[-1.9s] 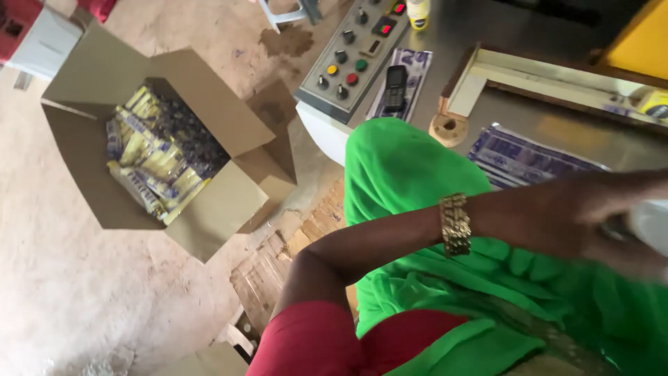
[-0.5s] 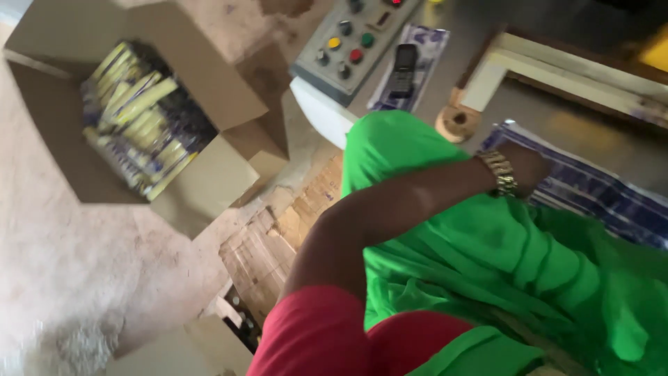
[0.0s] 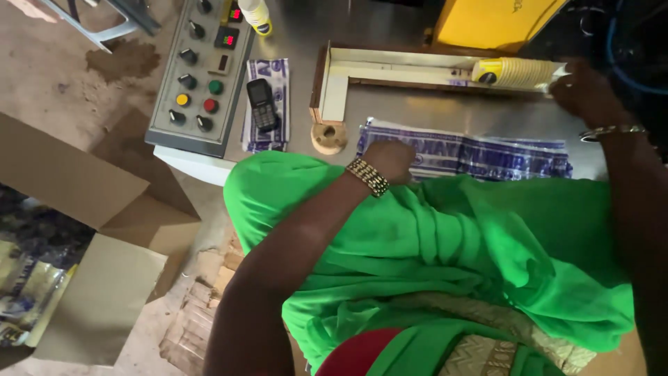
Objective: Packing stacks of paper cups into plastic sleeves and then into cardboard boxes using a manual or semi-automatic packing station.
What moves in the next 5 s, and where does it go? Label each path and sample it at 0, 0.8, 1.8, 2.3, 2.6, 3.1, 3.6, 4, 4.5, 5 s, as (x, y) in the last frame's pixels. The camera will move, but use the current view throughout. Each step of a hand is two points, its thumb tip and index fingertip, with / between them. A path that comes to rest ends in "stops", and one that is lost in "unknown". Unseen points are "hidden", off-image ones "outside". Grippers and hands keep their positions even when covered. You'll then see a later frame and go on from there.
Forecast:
stack of yellow paper cups: (514, 73) (421, 68) (409, 63) stops
stack of yellow paper cups: hidden hidden hidden hidden hidden (484, 75) (435, 73) (452, 79) (469, 82) (473, 95)
left hand: (409, 179)/(405, 163) (389, 141)/(383, 135) (401, 153)/(399, 134) (403, 153)/(402, 135) (410, 150)/(407, 131) (470, 134)/(454, 56) (417, 66)/(447, 56) (454, 84)/(462, 60) (472, 108)/(467, 63) (478, 124)/(475, 80)
right hand: (549, 84)/(552, 70) (461, 81)/(466, 51) unknown

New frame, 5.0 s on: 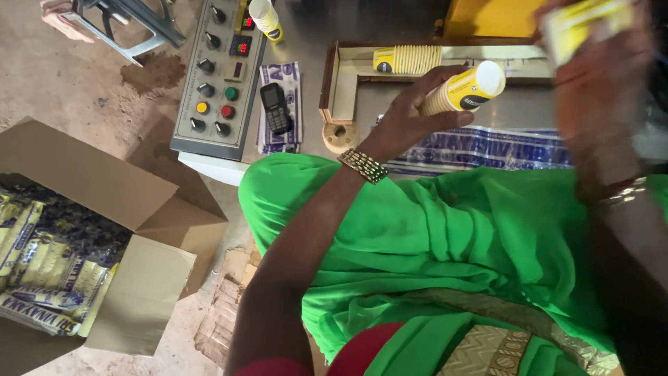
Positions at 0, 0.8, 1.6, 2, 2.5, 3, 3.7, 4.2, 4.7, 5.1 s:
stack of yellow paper cups: (462, 90) (481, 74) (471, 75) (483, 71) (495, 61) (524, 50) (549, 41) (520, 52) (580, 27) (479, 54)
short stack of yellow paper cups: hidden hidden hidden hidden hidden hidden hidden hidden (466, 80) (361, 26)
left hand: (467, 119)/(465, 73) (459, 119)/(460, 79) (454, 112)/(453, 75) (453, 107)/(454, 70) (452, 102)/(453, 68) (449, 99)/(448, 65) (447, 97)/(452, 65) (455, 106)/(454, 60) (453, 108)/(451, 64) (375, 42)/(353, 24)
right hand: (576, 43)/(568, 20) (496, 95)/(511, 35) (478, 104)/(490, 52) (498, 82)/(512, 38) (505, 88)/(511, 52) (499, 82)/(512, 47) (529, 67)/(542, 41) (486, 81)/(504, 47) (561, 50)/(557, 32) (477, 86)/(498, 44)

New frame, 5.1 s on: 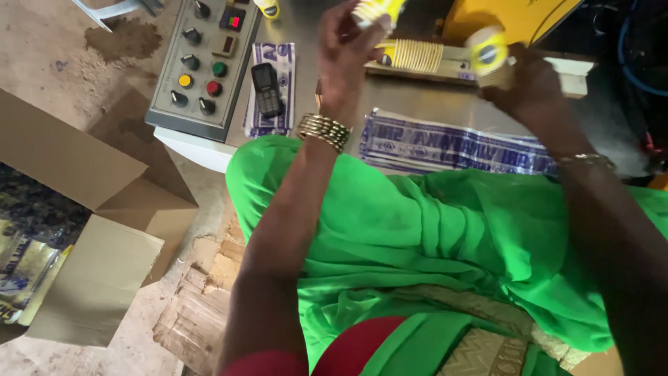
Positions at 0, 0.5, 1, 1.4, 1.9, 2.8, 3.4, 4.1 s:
stack of yellow paper cups: (488, 56) (432, 59) (424, 43) stops
short stack of yellow paper cups: (380, 10) (397, 18) (452, 50) (423, 40) (431, 34) (451, 64) (444, 75) (493, 66)
single yellow paper cup: hidden hidden hidden (612, 16) outside (510, 23) (459, 39) outside
left hand: (393, 29)/(371, 7) (395, 38)/(376, 13) (440, 73)/(429, 27) (416, 60)/(412, 24) (424, 53)/(423, 17) (448, 88)/(448, 43) (461, 84)/(436, 42) outside
right hand: (482, 88)/(506, 49) (438, 73)/(444, 32) (489, 48)/(477, 32) (624, 28)/(552, 18) (628, 42)/(582, 2) (479, 61)/(512, 19) (462, 70)/(470, 45) (486, 69)/(507, 44)

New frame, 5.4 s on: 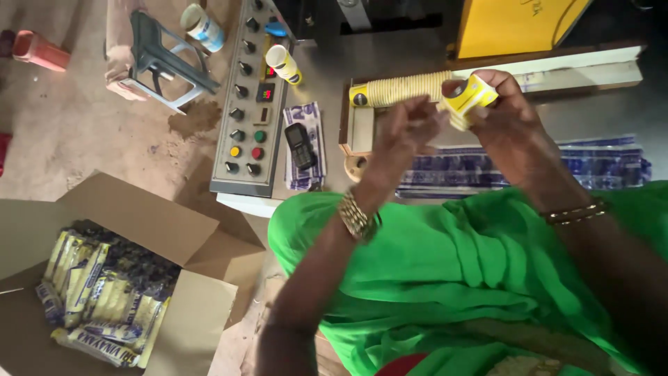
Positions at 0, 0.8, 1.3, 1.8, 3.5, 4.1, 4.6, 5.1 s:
short stack of yellow paper cups: (469, 101) (468, 115) (461, 118) (471, 114) (450, 92) stops
left hand: (437, 118)/(429, 99) (441, 142)/(443, 112) (439, 134)/(445, 108) (440, 135)/(445, 113) (429, 133)/(434, 125) (457, 173)/(449, 165) (461, 167)/(453, 160) (463, 162)/(456, 152)
right hand: (475, 113)/(470, 86) (516, 102)/(511, 72) (577, 72)/(553, 57) (488, 120)/(497, 78) (560, 66)/(576, 54) unknown

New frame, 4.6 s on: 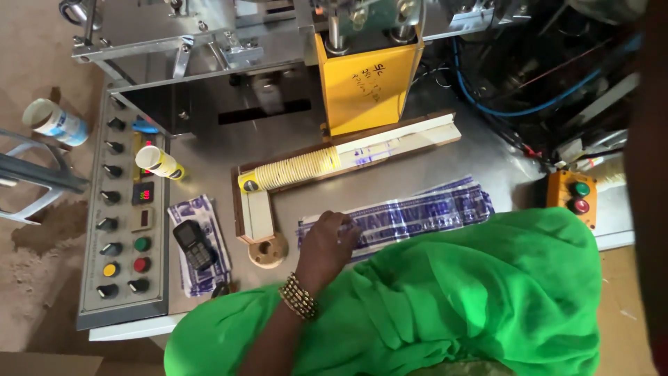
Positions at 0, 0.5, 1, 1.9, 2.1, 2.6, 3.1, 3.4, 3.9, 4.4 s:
long stack of yellow paper cups: hidden hidden (340, 157) (341, 162) (334, 164) (326, 167) (321, 167) (312, 166) (296, 170) (318, 166)
left hand: (356, 231)/(348, 224) (356, 226)/(348, 216) (313, 198)/(314, 173) (293, 186)/(298, 171) (294, 189)/(289, 167) (275, 180)/(279, 166) (277, 182)/(266, 157) (266, 182)/(253, 154) (271, 182)/(279, 152) (324, 193)/(318, 158)

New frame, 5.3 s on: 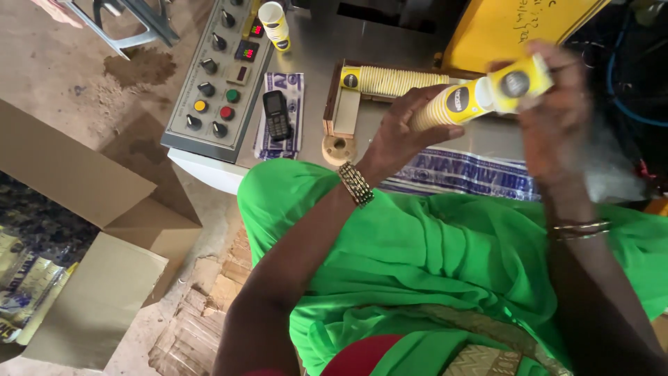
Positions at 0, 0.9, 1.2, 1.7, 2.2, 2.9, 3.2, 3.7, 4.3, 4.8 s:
long stack of yellow paper cups: (475, 97) (497, 92) (478, 103) (574, 66) (575, 67) (516, 85) (500, 94) (500, 94) (543, 76) (542, 76)
left hand: (458, 131)/(451, 90) (455, 134)/(450, 93) (457, 139)/(452, 97) (456, 139)/(451, 98) (456, 136)/(445, 97) (448, 121)/(444, 91) (446, 119)/(439, 97) (446, 116)/(445, 99) (443, 114)/(438, 96) (436, 105)/(437, 96)
right hand: (542, 85)/(552, 48) (494, 104)/(537, 47) (479, 121)/(512, 71) (547, 87)/(558, 62) (550, 84)/(554, 61) (486, 114)/(508, 77) (500, 109)/(505, 76) (461, 127)/(477, 92) (498, 108)/(524, 80) (499, 104)/(539, 81)

